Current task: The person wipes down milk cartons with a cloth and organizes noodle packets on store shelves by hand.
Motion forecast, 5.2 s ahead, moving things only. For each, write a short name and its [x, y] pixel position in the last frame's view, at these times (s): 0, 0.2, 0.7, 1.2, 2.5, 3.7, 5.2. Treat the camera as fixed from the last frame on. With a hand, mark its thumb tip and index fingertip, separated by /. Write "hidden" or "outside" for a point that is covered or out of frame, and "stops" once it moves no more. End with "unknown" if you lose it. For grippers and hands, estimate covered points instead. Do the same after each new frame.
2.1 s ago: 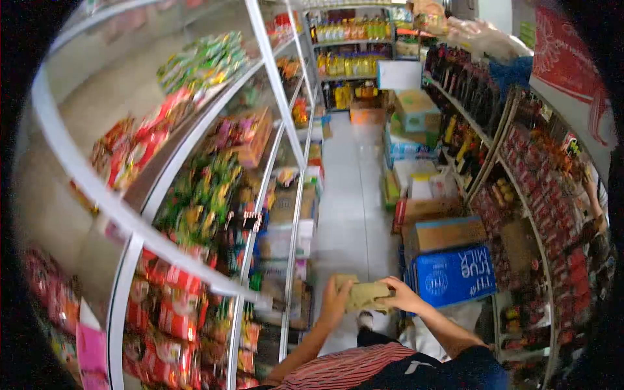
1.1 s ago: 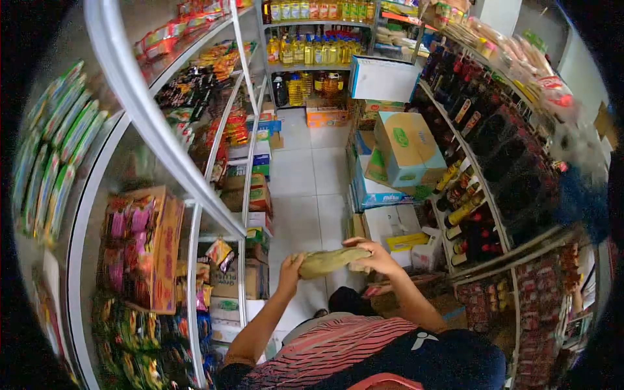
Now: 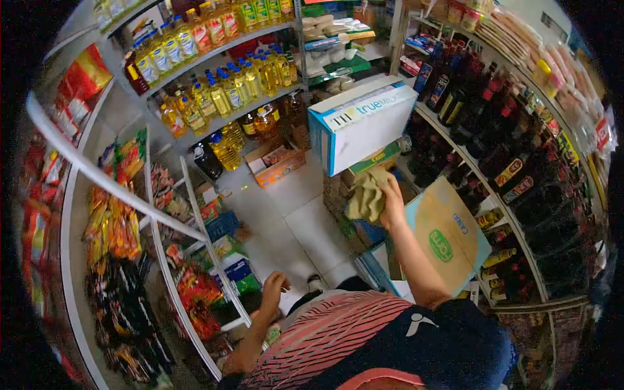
olive-green cloth: [368, 197] [343, 141] [397, 93] [409, 90] [331, 105] [385, 85] hidden
left hand: [280, 273]/[283, 276] [281, 227]/[282, 230] [317, 103]/[319, 100] [326, 106]/[334, 101] [330, 102]/[336, 102] [384, 87]/[387, 81] [320, 163]/[324, 157]
right hand: [381, 181]/[378, 172] [341, 142]/[347, 130] [401, 95]/[403, 93] [409, 91]/[412, 91] [331, 106]/[338, 104] [332, 103]/[345, 99] [332, 105]/[342, 99]

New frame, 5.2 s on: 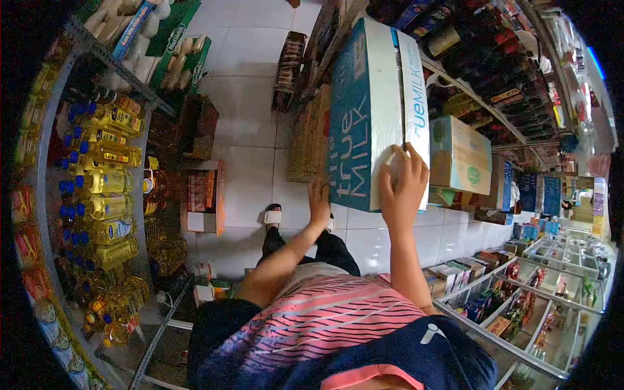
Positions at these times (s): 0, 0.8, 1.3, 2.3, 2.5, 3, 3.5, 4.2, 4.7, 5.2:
olive-green cloth: hidden [350, 206] [373, 205] [386, 179] [428, 163] [396, 129] [411, 104] [403, 82] [373, 141] [401, 209]
left hand: [325, 193]/[320, 181] [339, 181]/[352, 166] [373, 206]/[377, 197] [411, 195]/[412, 179] [415, 197]/[412, 180] [419, 199]/[410, 180] [418, 198]/[410, 181] [415, 200]/[406, 183] [412, 202]/[401, 184] [486, 206]/[484, 206]
right hand: [388, 169]/[398, 149] [426, 199]/[417, 184] [449, 206]/[430, 202] [384, 186]/[390, 167] [429, 175]/[431, 154] [392, 142]/[389, 129] [418, 109]/[412, 99] [400, 86]/[402, 73] [374, 155]/[372, 147] [398, 219]/[399, 210]

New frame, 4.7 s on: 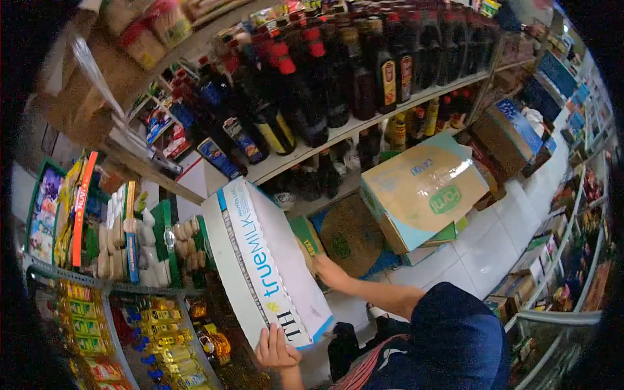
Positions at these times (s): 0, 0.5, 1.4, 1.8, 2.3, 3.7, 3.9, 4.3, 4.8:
olive-green cloth: [310, 261] [367, 306] [389, 198] [436, 153] [446, 143] [428, 148] [362, 187] [453, 143] [402, 199]
left hand: [286, 343]/[279, 329] [320, 344]/[337, 334] [422, 206]/[412, 199] [378, 197]/[364, 199] [379, 196]/[364, 200] [393, 227]/[379, 226] [400, 239]/[387, 235] [399, 238]/[385, 243] [382, 182]/[367, 175]
right hand: [319, 273]/[313, 267] [369, 317]/[365, 309] [388, 206]/[387, 196] [434, 156]/[435, 144] [442, 150]/[443, 140] [423, 148]/[426, 139] [375, 190]/[369, 172] [450, 150]/[452, 136] [406, 198]/[399, 185]

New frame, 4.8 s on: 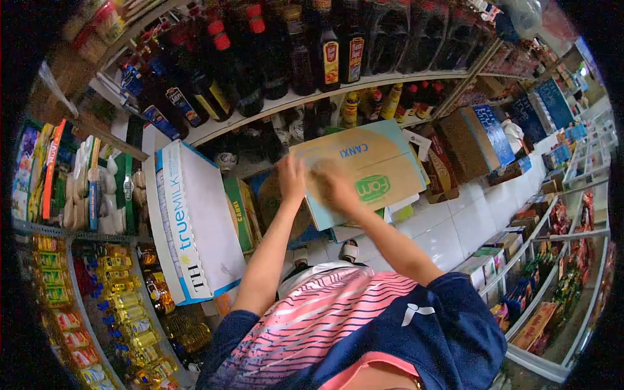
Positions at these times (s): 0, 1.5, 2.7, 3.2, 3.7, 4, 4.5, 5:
olive-green cloth: [322, 179] [338, 194] [295, 192] [302, 204] [416, 171] [418, 159] [408, 183] [387, 163]
left hand: [302, 160]/[291, 150] [327, 202]/[318, 185] [304, 196]/[298, 188] [306, 207]/[302, 200] [385, 167]/[380, 152] [401, 162]/[394, 145] stops
right hand: [326, 180]/[321, 166] [341, 191]/[346, 173] [325, 186]/[330, 174] [328, 191]/[332, 178] [411, 176]/[418, 162] [418, 163]/[423, 151] [407, 180]/[401, 180] [385, 161]/[383, 158]

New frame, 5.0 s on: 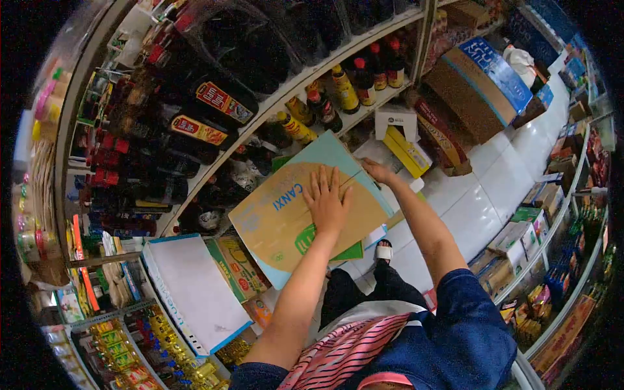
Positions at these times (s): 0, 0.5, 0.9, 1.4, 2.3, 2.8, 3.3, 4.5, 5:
olive-green cloth: [365, 165] [348, 146] [369, 163] [386, 222] [381, 228] [310, 271] [326, 305] [499, 293] [523, 160]
left hand: [348, 190]/[335, 168] [350, 191]/[335, 169] [349, 189]/[337, 168] [348, 190]/[333, 170] [348, 195]/[345, 178] [295, 239]/[293, 218] [297, 242]/[295, 222] [502, 289]/[502, 288] [524, 150]/[526, 158]
right hand: [361, 165]/[361, 158] [347, 150]/[342, 141] [371, 171]/[361, 159] [388, 215]/[385, 205] [408, 216]/[380, 207] [310, 257]/[297, 256] [334, 303]/[329, 290] [493, 351]/[496, 342] [557, 260]/[555, 258]

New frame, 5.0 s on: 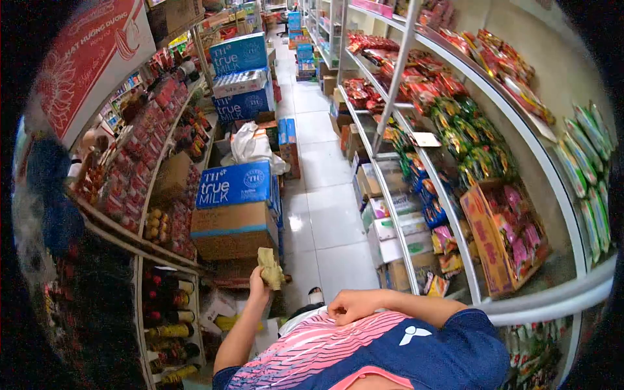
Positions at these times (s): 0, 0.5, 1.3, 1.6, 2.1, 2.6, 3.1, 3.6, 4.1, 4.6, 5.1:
olive-green cloth: [270, 269] [297, 196] [324, 114] [343, 78] [380, 71] [364, 60] [377, 75] [386, 82] [368, 66] [378, 72] [383, 80]
left hand: [261, 266]/[272, 262] [285, 189]/[299, 188] [324, 110]/[326, 112] [343, 77]/[341, 77] [375, 74]/[376, 70] [363, 62]/[363, 60] [374, 77]/[376, 74] [382, 84]/[384, 82] [366, 68]/[369, 65] [376, 74]/[377, 71] [382, 78]/[385, 81]
right hand: [338, 326]/[340, 320] [326, 198]/[322, 200] [341, 105]/[341, 103] [367, 92]/[371, 91] [392, 102]/[389, 103] [427, 155]/[436, 160] [410, 115]/[416, 112] [413, 124]/[418, 127] [408, 120]/[413, 121] [420, 142]/[418, 145] [372, 80]/[378, 78]

